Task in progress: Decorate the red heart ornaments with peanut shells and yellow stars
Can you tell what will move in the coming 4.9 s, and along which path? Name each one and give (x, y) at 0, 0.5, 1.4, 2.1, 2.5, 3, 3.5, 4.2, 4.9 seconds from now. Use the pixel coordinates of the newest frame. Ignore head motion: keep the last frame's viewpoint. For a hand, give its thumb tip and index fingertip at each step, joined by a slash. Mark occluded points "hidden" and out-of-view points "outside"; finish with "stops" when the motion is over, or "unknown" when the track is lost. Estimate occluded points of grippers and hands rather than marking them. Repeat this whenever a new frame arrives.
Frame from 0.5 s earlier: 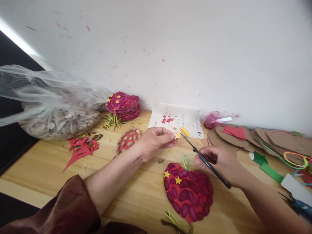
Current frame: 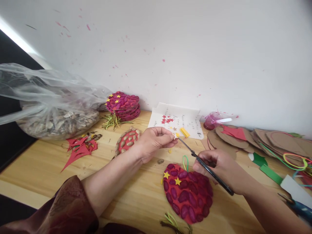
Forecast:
black-handled scissors: (204, 164) (204, 165) (203, 165) (202, 165) (201, 164) (201, 163) (200, 162) (217, 166) (210, 142)
small yellow star sticker with white backing: (177, 135) (176, 137) (176, 138) (176, 138) (176, 138) (175, 138) (175, 136) (181, 155) (179, 159)
left hand: (180, 136)/(172, 137) (179, 138)/(172, 138) (179, 138)/(172, 139) (177, 138)/(172, 139) (177, 138)/(172, 139) (176, 138)/(171, 138) (176, 136)/(170, 137) (179, 156)/(176, 154) (176, 160)/(177, 158)
right hand: (192, 169)/(207, 173) (193, 169)/(206, 173) (193, 169)/(206, 173) (192, 169)/(207, 173) (191, 169)/(207, 171) (191, 167)/(207, 170) (191, 167)/(208, 169) (209, 176)/(218, 175) (194, 155)/(199, 153)

